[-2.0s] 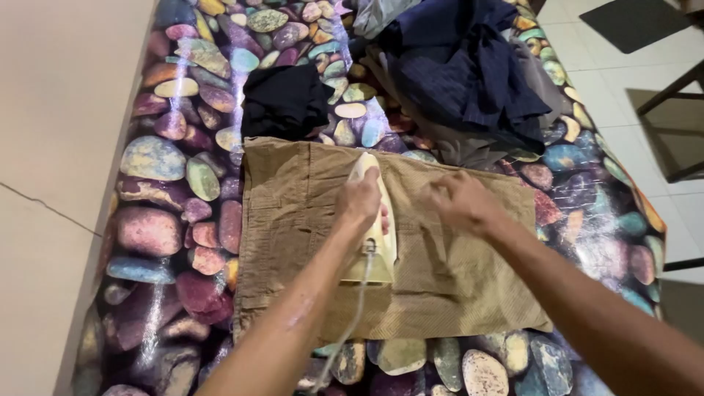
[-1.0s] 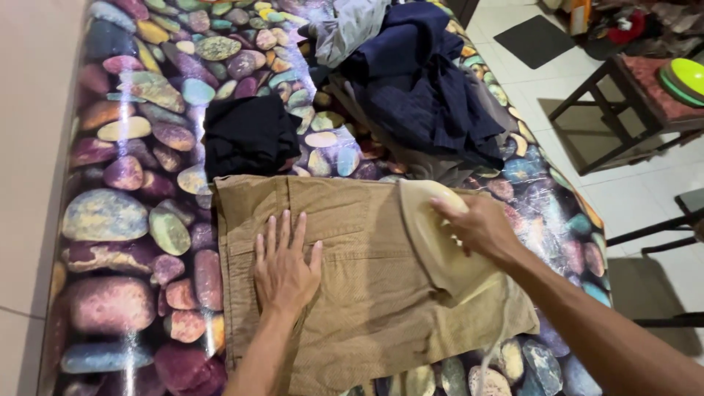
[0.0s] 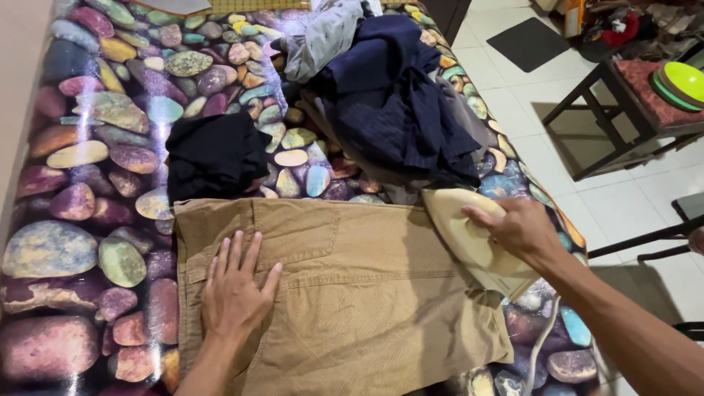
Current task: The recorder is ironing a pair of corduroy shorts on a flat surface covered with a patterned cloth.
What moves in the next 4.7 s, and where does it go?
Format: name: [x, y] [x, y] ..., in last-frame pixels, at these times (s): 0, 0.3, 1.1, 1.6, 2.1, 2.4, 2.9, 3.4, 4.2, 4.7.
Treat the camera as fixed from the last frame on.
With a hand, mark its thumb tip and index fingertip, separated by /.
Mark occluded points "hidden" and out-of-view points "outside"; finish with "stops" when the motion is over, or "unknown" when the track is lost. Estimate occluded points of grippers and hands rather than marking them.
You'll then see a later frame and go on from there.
cream clothes iron: [480, 242] [486, 231] [443, 165] [498, 157] [499, 174] [505, 193] [507, 209] [502, 214] [511, 220] [511, 220]
tan corduroy shorts: [336, 295] [336, 295] [336, 295] [333, 280] [324, 292] [326, 299] [324, 293] [316, 307] [304, 319] [307, 313]
left hand: [277, 267]/[256, 233] [275, 268]/[253, 233] [225, 246]/[219, 198] [224, 241]/[230, 190] [226, 262]/[215, 242] [211, 272]/[197, 256] [188, 264]/[195, 264] [186, 272]/[194, 259] [183, 280]/[182, 257] [146, 267]/[137, 261]
right hand: [471, 214]/[479, 215] [481, 205]/[486, 217] [446, 172]/[447, 176] [501, 171]/[510, 175] [488, 189]/[496, 185] [485, 213]/[482, 218] [472, 232]/[483, 238] [469, 252]/[471, 252] [359, 275]/[352, 218] [386, 244]/[391, 232]

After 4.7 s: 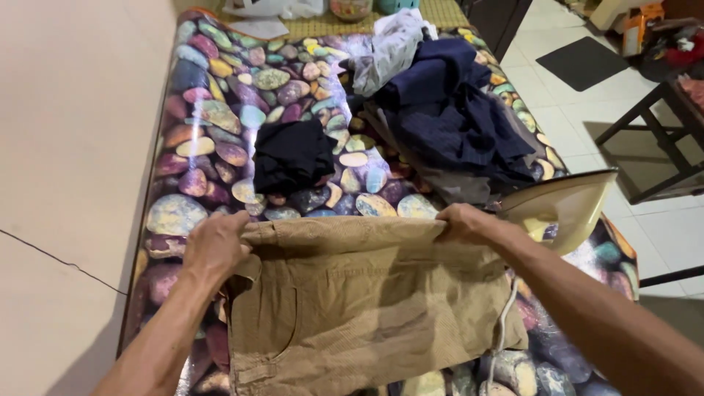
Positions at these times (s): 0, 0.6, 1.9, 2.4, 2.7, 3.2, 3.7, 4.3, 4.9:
cream clothes iron: [558, 211] [558, 211] [558, 211] [558, 211] [558, 211] [558, 211] [558, 211] [617, 214] [506, 247]
tan corduroy shorts: [363, 297] [346, 161] [385, 289] stops
left hand: [242, 242]/[237, 236] [210, 169]/[203, 161] [367, 266]/[347, 235] [329, 249]/[315, 223] [369, 234]/[347, 205] [321, 240]/[303, 216] [380, 228]/[361, 208] [401, 236]/[385, 220] [403, 258]/[387, 226]
right hand: [436, 241]/[441, 232] [487, 143]/[492, 133] [388, 280]/[395, 241] [428, 244]/[442, 212] [389, 233]/[398, 203] [445, 235]/[460, 199] [546, 228]/[603, 222] [595, 175]/[596, 199] [494, 203]/[493, 228]

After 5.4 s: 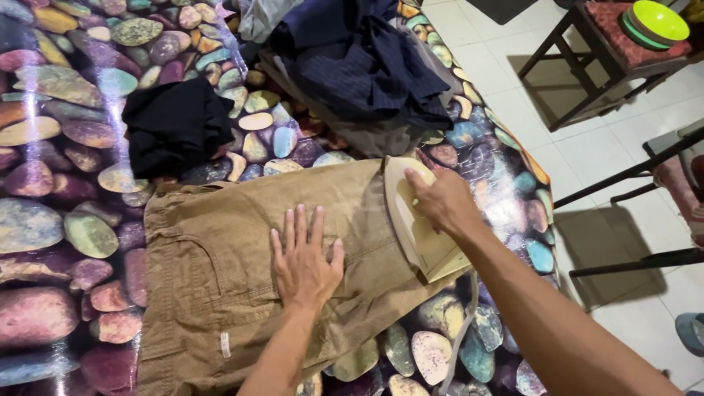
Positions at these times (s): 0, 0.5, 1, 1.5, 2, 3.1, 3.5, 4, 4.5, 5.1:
cream clothes iron: [424, 220] [428, 224] [428, 225] [436, 253] [430, 222] [439, 246] [416, 209] [423, 237] [424, 235] [404, 208]
right hand: [408, 171]/[418, 201] [409, 171]/[420, 191] [408, 173]/[419, 208] [422, 208]/[428, 237] [415, 175]/[420, 198] [428, 210]/[434, 234] [407, 154]/[407, 190] [414, 191]/[421, 228] [415, 187]/[421, 223] [392, 147]/[402, 189]

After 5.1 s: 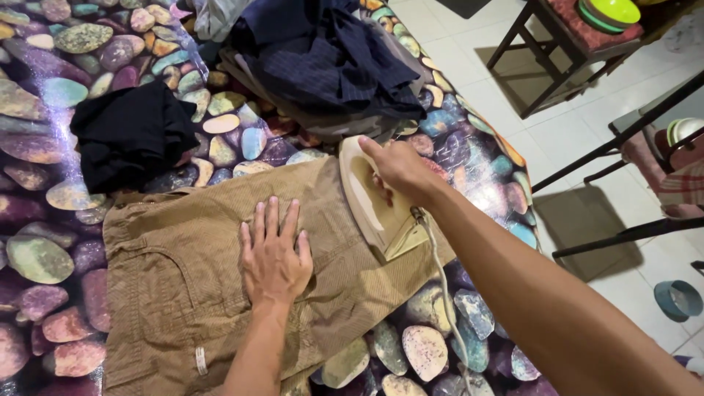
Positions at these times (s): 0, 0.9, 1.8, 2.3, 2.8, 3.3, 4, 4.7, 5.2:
cream clothes iron: [380, 200] [370, 194] [374, 207] [391, 244] [377, 233] [354, 208] [387, 256] [373, 248] [341, 205]
left hand: [303, 234]/[292, 199] [301, 233]/[289, 198] [296, 241]/[267, 200] [264, 248]/[233, 205] stops
right hand: [362, 138]/[376, 181] [353, 134]/[363, 177] [355, 147]/[361, 187] [376, 197]/[387, 233] [360, 180]/[370, 219] [332, 154]/[344, 191] [372, 205]/[389, 247] [355, 200]/[368, 239] [320, 145]/[333, 186]

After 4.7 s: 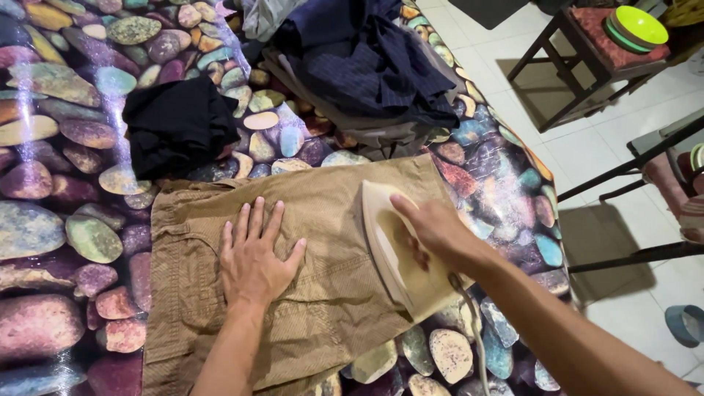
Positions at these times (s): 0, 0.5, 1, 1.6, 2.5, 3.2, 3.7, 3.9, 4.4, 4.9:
cream clothes iron: [407, 250] [379, 206] [410, 273] [385, 232] [387, 251] [358, 278] [347, 242] [349, 229] [353, 250] [358, 263]
left hand: [302, 244]/[279, 201] [301, 244]/[279, 203] [303, 244]/[281, 202] [315, 232]/[302, 223] [397, 213]/[389, 233] [366, 238]/[361, 262] [352, 198]/[346, 221] [354, 184]/[347, 206] [365, 206]/[359, 232] [363, 218]/[365, 258]
right hand: [397, 202]/[407, 241] [367, 147]/[375, 187] [401, 225]/[413, 270] [430, 181]/[421, 197] [425, 229]/[424, 193] [422, 232]/[421, 194] [421, 232]/[419, 195] [423, 234]/[421, 196] [417, 231]/[420, 193] [422, 229]/[416, 187]

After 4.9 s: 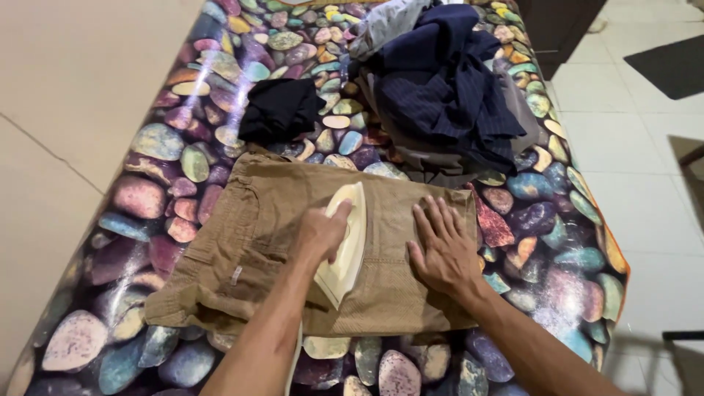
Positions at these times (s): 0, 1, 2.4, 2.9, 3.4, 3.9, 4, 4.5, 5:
cream clothes iron: [341, 244] [322, 276] [324, 239] [322, 244] [316, 252] [320, 259] [315, 267] [321, 231] [311, 246]
tan corduroy shorts: [339, 247] [339, 247] [339, 247] [339, 247] [340, 245] [333, 263] stops
left hand: [347, 204]/[339, 237] [328, 234]/[319, 267] [326, 199]/[319, 233] [324, 203]/[317, 235] [320, 205]/[317, 240] [321, 219]/[314, 254] [318, 226]/[319, 255] [325, 190]/[314, 225] [316, 205]/[307, 239]
right hand: [411, 241]/[420, 202] [406, 243]/[413, 206] [406, 246]/[412, 208] [406, 247]/[412, 209] [355, 268]/[369, 220] [382, 251]/[394, 210] [385, 243]/[399, 200] stops

